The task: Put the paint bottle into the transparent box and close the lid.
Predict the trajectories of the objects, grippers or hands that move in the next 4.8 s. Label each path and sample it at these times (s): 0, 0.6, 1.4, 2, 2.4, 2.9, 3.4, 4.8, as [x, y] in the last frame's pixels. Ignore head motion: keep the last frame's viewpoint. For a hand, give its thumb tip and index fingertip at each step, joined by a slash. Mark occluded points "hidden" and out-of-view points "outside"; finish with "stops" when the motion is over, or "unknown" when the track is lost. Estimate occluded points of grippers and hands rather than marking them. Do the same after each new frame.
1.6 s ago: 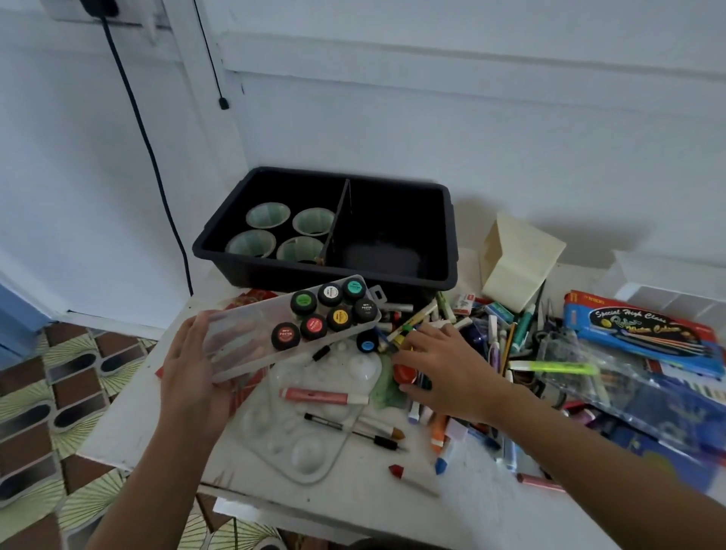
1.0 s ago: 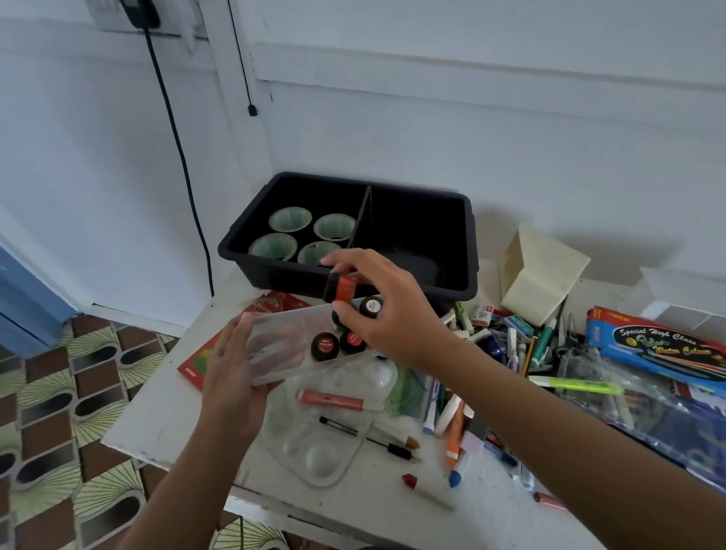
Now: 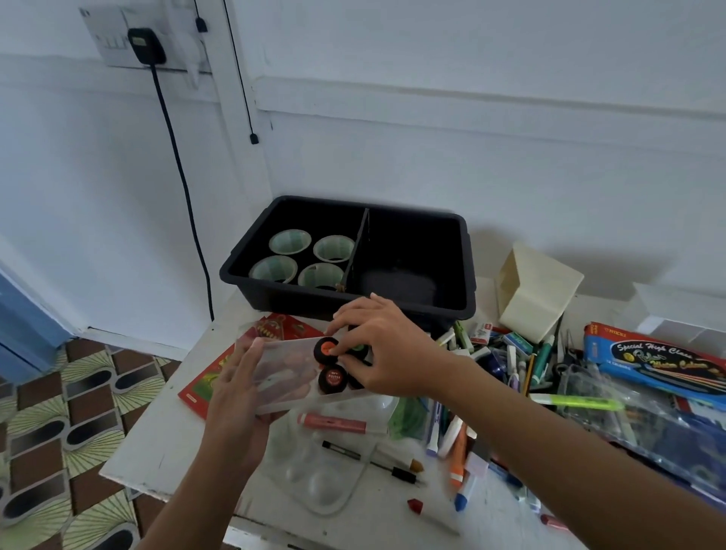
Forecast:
transparent paint box: [327, 367] [344, 354] [361, 367] [346, 371] [362, 366] [376, 366] [381, 352] [323, 364]
brown paint bottle: [332, 379] [335, 364] [358, 375] [366, 378] [371, 380] [378, 382] [372, 362] hidden
orange paint bottle: [328, 349] [331, 338] [352, 348] [351, 358] [363, 355] [377, 350] [368, 335] hidden
purple paint bottle: hidden [483, 378] [431, 329] [321, 349] [333, 351] [357, 350] [348, 339] hidden
dark blue paint bottle: [491, 364] [491, 364] [491, 364] [491, 364] [491, 364] [491, 364] [504, 358] [290, 369]
left hand: [257, 343]/[264, 340] [267, 332]/[275, 327] [293, 342]/[304, 341] [287, 348]/[303, 348] [295, 342]/[305, 339] [315, 339]/[334, 343] [309, 329]/[322, 332] [243, 359]/[261, 351]
right hand: [339, 355]/[329, 352] [466, 379]/[460, 358] [432, 325]/[408, 297] [319, 363]/[322, 349] [326, 363]/[327, 350] [355, 343]/[353, 327] [491, 363]/[485, 345] [293, 379]/[287, 368]

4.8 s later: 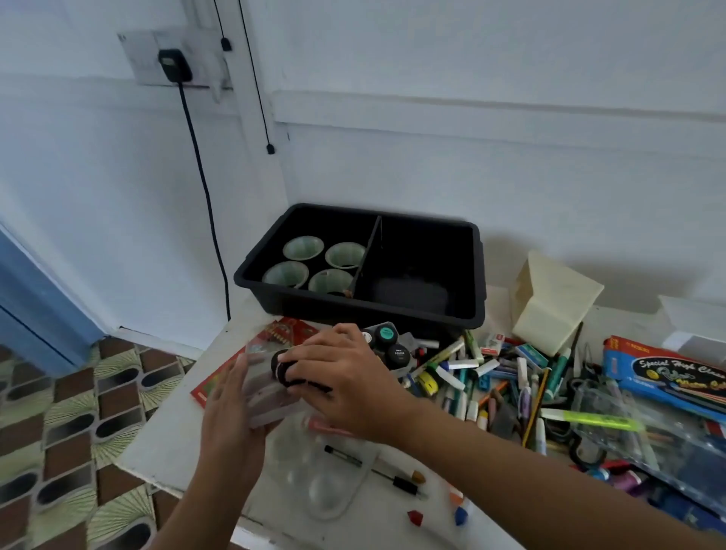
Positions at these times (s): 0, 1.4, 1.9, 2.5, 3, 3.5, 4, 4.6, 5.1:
transparent paint box: [327, 369] [326, 353] [332, 347] [341, 357] [345, 365] [342, 357] [309, 350] [303, 347] [310, 354]
brown paint bottle: hidden [323, 362] [323, 357] [337, 368] [324, 364] [312, 361] [300, 358] [297, 354] [308, 359]
orange paint bottle: hidden [319, 336] [319, 332] [332, 342] [319, 340] [307, 337] [296, 334] [293, 331] [304, 335]
purple paint bottle: hidden [292, 340] [292, 335] [305, 345] [313, 358] [289, 346] [269, 337] [266, 334] [276, 340]
dark blue paint bottle: [290, 372] [293, 366] [293, 361] [307, 373] [294, 369] [282, 365] [271, 362] [266, 360] [278, 365]
yellow paint bottle: [427, 383] hidden [424, 380] [373, 359] [283, 353] [267, 349] [238, 340] [234, 339] [245, 344]
light blue paint bottle: hidden hidden [389, 376] [389, 376] [389, 376] [389, 376] [389, 376] [392, 376] [338, 365]
left hand: [248, 361]/[267, 354] [255, 327]/[267, 325] [254, 323]/[271, 325] [271, 338]/[284, 332] [265, 341]/[289, 336] [247, 333]/[280, 332] [211, 326]/[248, 332] [208, 326]/[241, 330] [220, 331]/[256, 334]
right hand: [294, 382]/[289, 370] [353, 325]/[352, 331] [435, 403]/[423, 374] [366, 377]/[365, 350] [281, 363]/[273, 338] [272, 359]/[254, 333] [392, 331]/[392, 333] [391, 393]/[385, 365] [335, 372]/[337, 351]

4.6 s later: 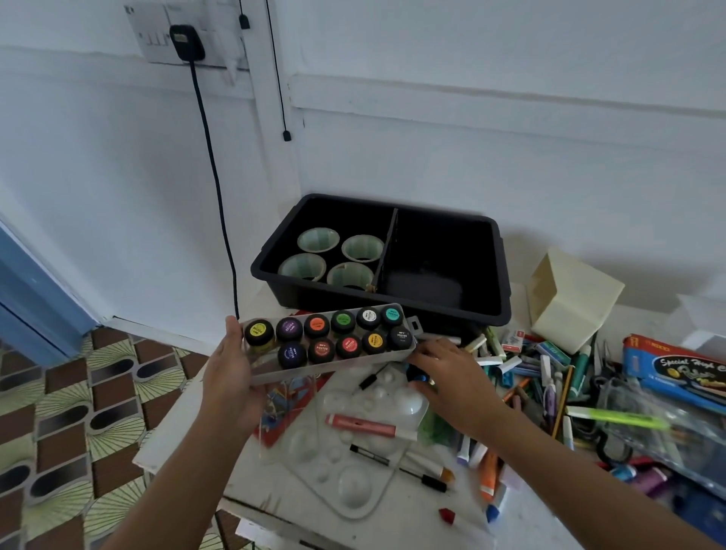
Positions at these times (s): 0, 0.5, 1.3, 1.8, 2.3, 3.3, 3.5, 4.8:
transparent paint box: [327, 342] [335, 349] [356, 345] [354, 349] [325, 351] [273, 330] [274, 326] [336, 346]
clear plastic lid: [286, 403] [286, 403] hidden hidden hidden [282, 394] [287, 387] [381, 355]
brown paint bottle: [321, 349] [333, 355] hidden hidden hidden [266, 338] [267, 333] hidden
orange paint bottle: [316, 325] [328, 330] hidden hidden hidden [261, 313] [264, 310] [323, 323]
purple paint bottle: [289, 329] [300, 334] hidden hidden [286, 338] [232, 317] [235, 313] [294, 326]
dark blue paint bottle: [292, 355] [304, 360] hidden hidden [291, 364] [234, 344] [236, 338] [292, 355]
yellow paint bottle: [259, 333] [270, 338] [286, 337] [284, 341] [255, 343] [200, 322] [204, 316] [263, 329]
light blue paint bottle: [416, 372] [377, 362] [297, 361] [288, 365] [259, 371] [201, 348] [202, 342] [262, 355]
left hand: [232, 320]/[262, 324] [244, 326]/[279, 328] [255, 321]/[291, 331] [256, 328]/[291, 332] [228, 329]/[264, 333] [175, 309]/[210, 311] [183, 303]/[215, 308] [248, 315]/[278, 326]
right hand: [414, 390]/[408, 361] [372, 369]/[372, 347] [287, 363]/[292, 344] [277, 354]/[285, 341] [292, 329]/[302, 332] [256, 426]/[257, 387] [264, 418]/[261, 378] [433, 372]/[384, 336]

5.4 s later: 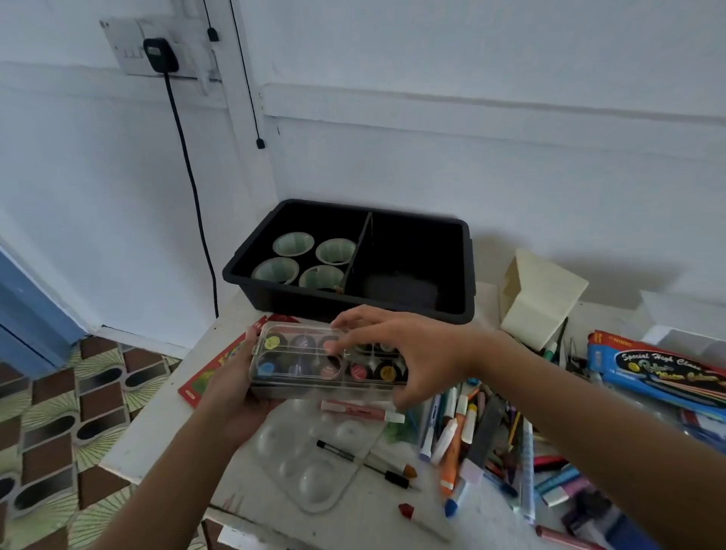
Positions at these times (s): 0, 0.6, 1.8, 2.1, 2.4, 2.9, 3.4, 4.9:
transparent paint box: [337, 365] [354, 347] [365, 365] [359, 361] [355, 360] [352, 352] [358, 346] [361, 345]
clear plastic lid: [337, 354] [354, 337] [366, 358] [360, 354] [356, 354] [352, 346] [358, 341] [362, 339]
brown paint bottle: [329, 369] [340, 351] [347, 370] [342, 366] [340, 366] [336, 359] [351, 352] [351, 349]
orange paint bottle: [330, 344] [343, 326] [351, 347] [345, 341] [344, 343] [339, 335] [352, 328] [353, 327]
purple paint bottle: [302, 342] [315, 324] [325, 343] [321, 338] [318, 339] [315, 335] [326, 326] [327, 322]
dark blue paint bottle: [298, 369] [310, 350] [320, 368] [315, 364] [312, 364] [309, 359] [321, 351] [324, 346]
yellow paint bottle: [272, 342] [284, 322] [299, 340] [295, 335] [294, 335] [288, 335] [299, 324] [301, 317]
light blue paint bottle: [267, 369] [279, 349] [295, 366] [290, 361] [287, 361] [293, 355] [298, 350] [297, 341]
left hand: [252, 325]/[282, 338] [267, 310]/[304, 320] [286, 340]/[304, 337] [286, 341]/[287, 332] [284, 343]/[287, 335] [284, 348]/[292, 339] [295, 338]/[291, 323] [282, 330]/[291, 320]
right hand: [386, 404]/[326, 349] [400, 328]/[425, 299] [406, 355]/[420, 344] [397, 356]/[415, 343] [392, 357]/[411, 347] [418, 352]/[411, 344] [428, 347]/[425, 333] [420, 354]/[427, 336]

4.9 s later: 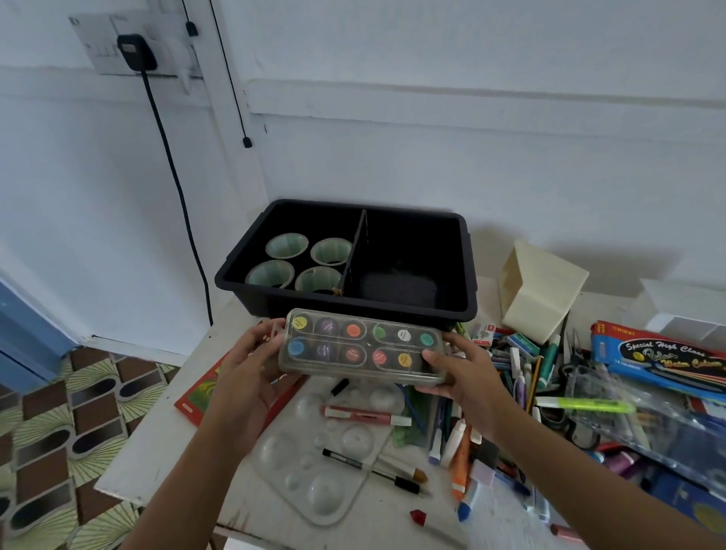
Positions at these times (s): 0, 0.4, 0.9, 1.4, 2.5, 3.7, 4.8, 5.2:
transparent paint box: [363, 348] [361, 357] [354, 358] [354, 359] [351, 363] [349, 360] [357, 334] [380, 282]
clear plastic lid: [363, 342] [361, 353] [354, 353] [354, 355] [351, 357] [349, 353] [358, 327] [381, 274]
brown paint bottle: [353, 354] [350, 365] [340, 366] [340, 368] [333, 369] [335, 363] [342, 339] [367, 282]
orange paint bottle: [354, 330] [351, 339] [342, 341] [341, 343] [336, 345] [337, 340] [344, 313] [368, 262]
purple paint bottle: [327, 327] [325, 338] [316, 340] [316, 342] [311, 344] [312, 338] [317, 311] [341, 259]
dark blue paint bottle: [324, 352] [322, 363] [314, 366] [312, 366] [306, 368] [309, 362] [313, 336] [338, 281]
yellow paint bottle: [299, 323] [297, 336] [288, 339] [288, 341] [283, 343] [284, 336] [288, 308] [313, 258]
light blue paint bottle: [296, 348] [293, 361] [285, 364] [284, 365] [279, 367] [283, 361] [286, 335] [311, 280]
left hand: [280, 338]/[289, 327] [284, 346]/[290, 339] [270, 350]/[278, 346] [272, 348]/[278, 344] [276, 344]/[277, 340] [277, 348]/[278, 340] [282, 323]/[280, 312] [312, 266]/[303, 259]
right hand: [423, 355]/[430, 335] [403, 350]/[416, 330] [391, 368]/[407, 336] [412, 340]/[411, 337] [409, 341]/[403, 341] [408, 332]/[407, 337] [449, 320]/[427, 319] [423, 297]/[428, 272]

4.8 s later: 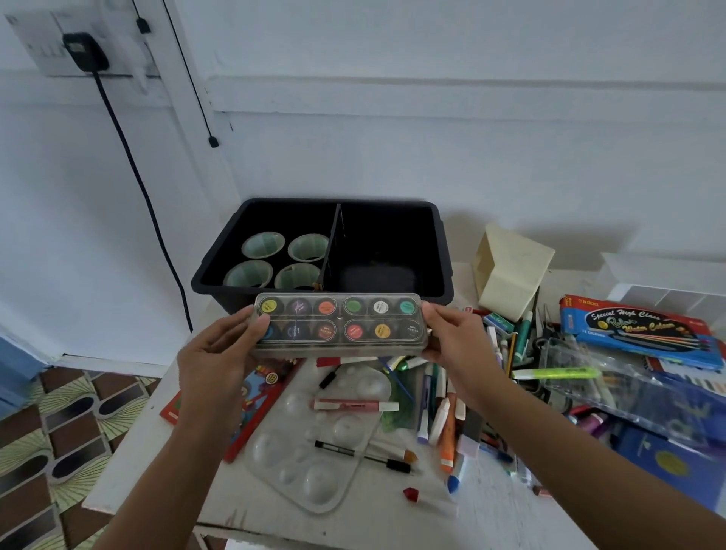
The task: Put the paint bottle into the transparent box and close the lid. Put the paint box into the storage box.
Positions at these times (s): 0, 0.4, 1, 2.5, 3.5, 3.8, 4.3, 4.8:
transparent paint box: [340, 325] [358, 275] [375, 249] [373, 272] [357, 264] stops
clear plastic lid: [340, 319] [358, 267] [373, 245] [373, 270] [357, 262] stops
brown paint bottle: [326, 331] [345, 274] [380, 249] [383, 273] [370, 273] stops
orange paint bottle: [326, 306] [345, 256] [367, 236] [365, 276] [346, 271] stops
purple paint bottle: [298, 306] [319, 254] [347, 242] hidden hidden hidden hidden hidden
dark blue paint bottle: [296, 331] [317, 275] [360, 260] hidden hidden hidden hidden hidden
yellow paint bottle: [269, 306] [290, 254] [326, 251] [357, 303] hidden hidden hidden hidden
light blue paint bottle: [269, 332] [291, 276] [339, 272] hidden hidden hidden hidden hidden
left hand: [264, 320]/[261, 310] [290, 262]/[280, 256] [347, 261]/[321, 253] [334, 263]/[333, 239] [334, 261]/[334, 247] [337, 309]/[346, 292] [294, 359]/[295, 352] [247, 379]/[224, 352]
right hand: [427, 305]/[406, 306] [401, 285]/[405, 260] [417, 246]/[416, 216] [381, 287]/[385, 262] [356, 285]/[362, 290] [409, 315]/[398, 305] [439, 375]/[426, 368] [327, 412]/[329, 390]

